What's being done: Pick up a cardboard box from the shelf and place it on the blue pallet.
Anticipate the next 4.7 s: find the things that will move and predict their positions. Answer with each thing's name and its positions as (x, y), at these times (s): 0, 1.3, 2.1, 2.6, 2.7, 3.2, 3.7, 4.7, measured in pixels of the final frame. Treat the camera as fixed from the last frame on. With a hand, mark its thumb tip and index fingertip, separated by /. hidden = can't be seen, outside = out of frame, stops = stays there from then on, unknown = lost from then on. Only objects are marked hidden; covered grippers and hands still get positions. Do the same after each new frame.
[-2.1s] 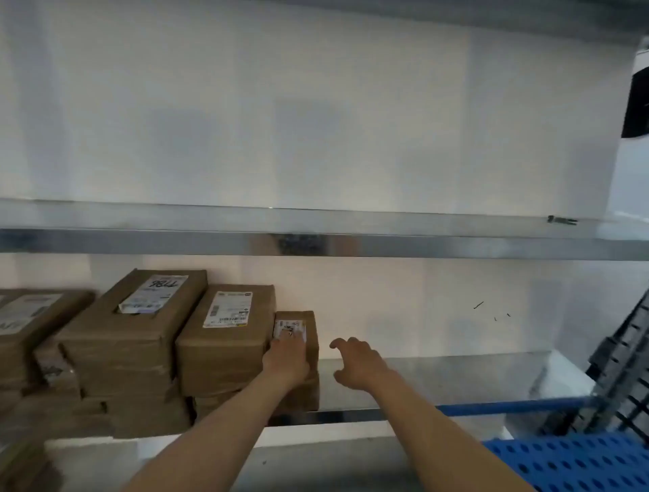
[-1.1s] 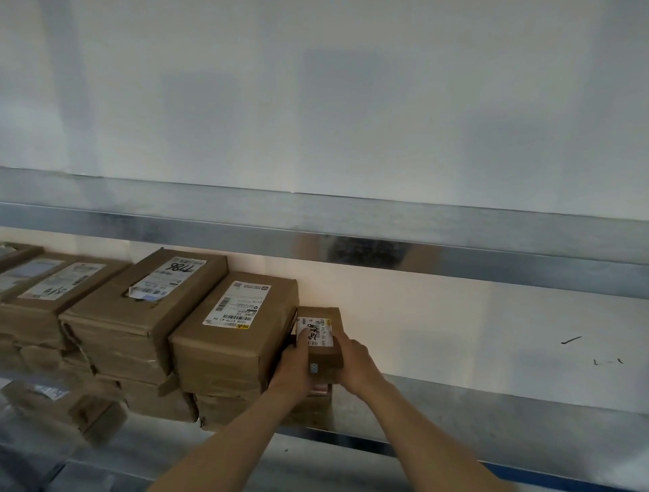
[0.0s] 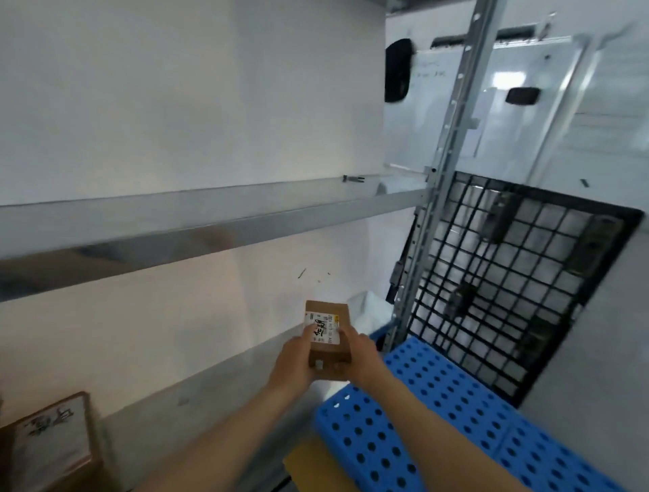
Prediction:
small cardboard box with handwritten label: (328, 339) (423, 349) (424, 341) stops
left hand: (325, 356)/(316, 321) (407, 352)/(414, 335) (394, 351)/(394, 323) (301, 343)/(298, 316) (263, 343)/(259, 314) (9, 400)/(6, 352) outside outside
right hand: (336, 361)/(340, 330) (418, 356)/(432, 341) (424, 346)/(431, 325) (328, 335)/(325, 310) (296, 334)/(290, 307) (63, 402)/(55, 356) outside outside

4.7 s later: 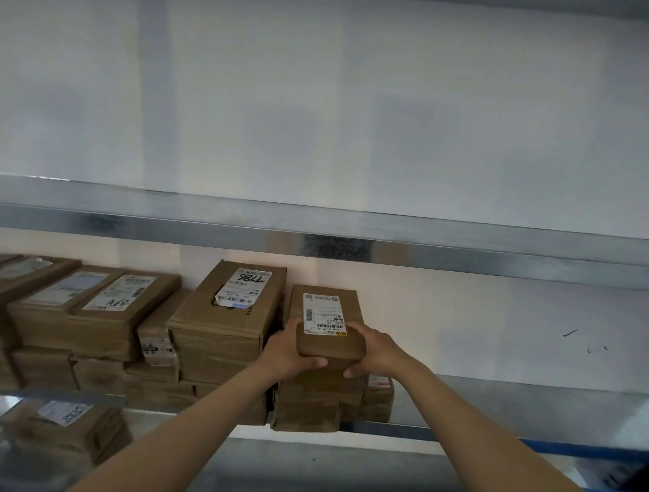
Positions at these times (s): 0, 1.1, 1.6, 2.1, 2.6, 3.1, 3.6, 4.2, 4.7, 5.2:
medium cardboard box with white and yellow label: (324, 338) (509, 396) outside outside outside outside outside outside stops
left hand: (330, 361)/(307, 315) (502, 435)/(495, 367) outside outside outside outside outside outside (500, 408)/(489, 365) (309, 353)/(315, 316)
right hand: (340, 374)/(341, 322) (525, 453)/(538, 390) outside outside outside outside outside outside (528, 417)/(528, 375) (328, 365)/(337, 327)

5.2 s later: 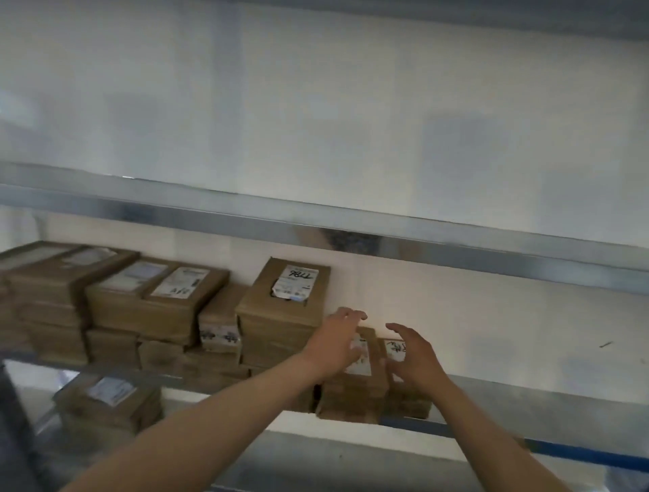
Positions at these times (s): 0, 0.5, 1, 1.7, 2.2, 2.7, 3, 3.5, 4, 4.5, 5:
large cardboard box marked 7786: (285, 307) (290, 312) (288, 313) (341, 315) (508, 407) outside outside outside outside outside outside
left hand: (363, 344)/(366, 310) (271, 334)/(267, 289) (258, 342)/(263, 290) (298, 323)/(319, 287) (449, 403)/(486, 368) outside outside outside outside outside outside
right hand: (378, 356)/(385, 322) (298, 356)/(313, 306) (289, 348)/(299, 299) (358, 348)/(359, 299) (544, 471)/(548, 401) outside outside unknown

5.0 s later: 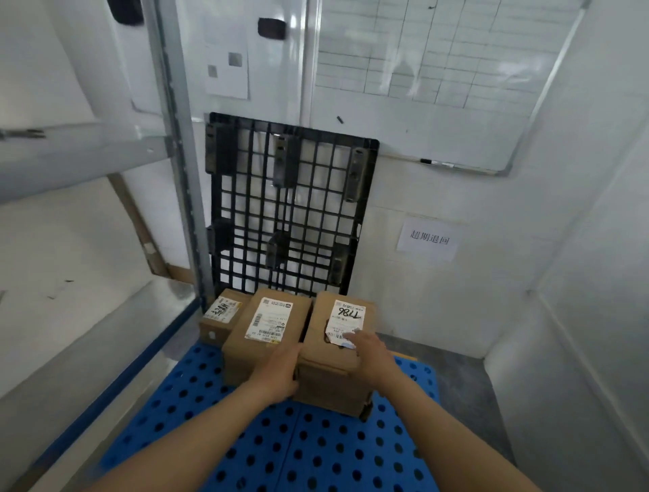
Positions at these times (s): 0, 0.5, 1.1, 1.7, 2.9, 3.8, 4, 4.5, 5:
left hand: (300, 377)/(307, 351) (179, 458)/(167, 413) unknown
right hand: (348, 367)/(343, 328) (243, 412)/(232, 367) unknown

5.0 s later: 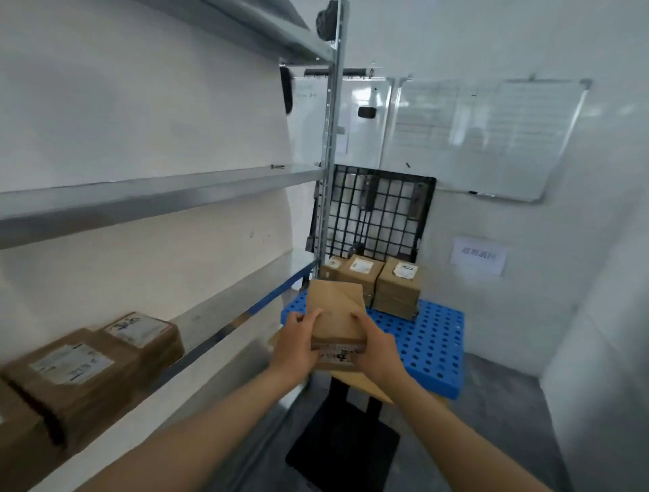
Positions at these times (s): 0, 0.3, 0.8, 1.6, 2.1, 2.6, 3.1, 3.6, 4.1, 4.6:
small plain-topped cardboard box with end label: (337, 323) (417, 319) (461, 296) (443, 296) (436, 299) stops
left hand: (325, 345)/(321, 305) (403, 337)/(404, 305) (448, 303)/(453, 282) (433, 295)/(435, 283) (428, 296)/(428, 290) (425, 297)/(428, 291) (413, 271)/(408, 263) (338, 283)/(327, 269) (220, 368)/(199, 349) outside
right hand: (350, 350)/(351, 308) (429, 344)/(431, 311) (468, 307)/(473, 286) (452, 307)/(451, 293) (446, 311)/(443, 297) (443, 311)/(441, 297) (426, 274)/(426, 268) (357, 275)/(349, 261) (262, 333)/(245, 310) outside/(30, 461)

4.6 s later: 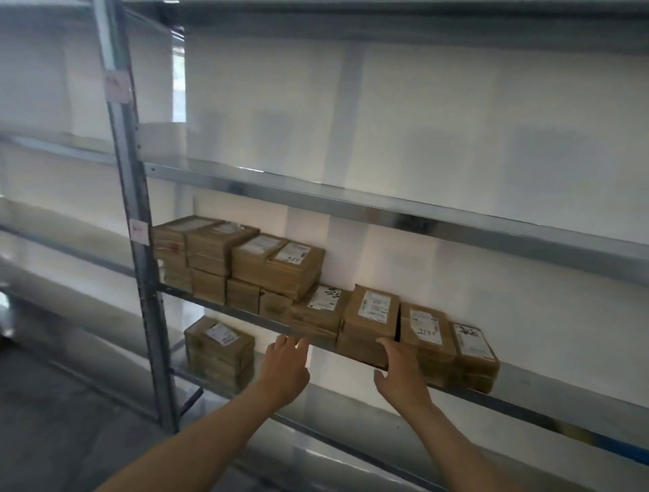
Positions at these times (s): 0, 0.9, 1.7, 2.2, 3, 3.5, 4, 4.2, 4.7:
cardboard box marked A68: (293, 269) (293, 269) (296, 266) (303, 267) (440, 308) (623, 410) outside outside outside
left hand: (306, 360)/(308, 331) (266, 286)/(267, 269) (280, 270)/(285, 248) (289, 276)/(296, 248) (412, 323)/(432, 288) (574, 418)/(612, 381) outside outside outside
right hand: (372, 368)/(375, 337) (309, 292)/(314, 271) (286, 281)/(301, 257) (293, 280)/(310, 257) (416, 321)/(450, 301) (589, 423)/outside outside outside outside

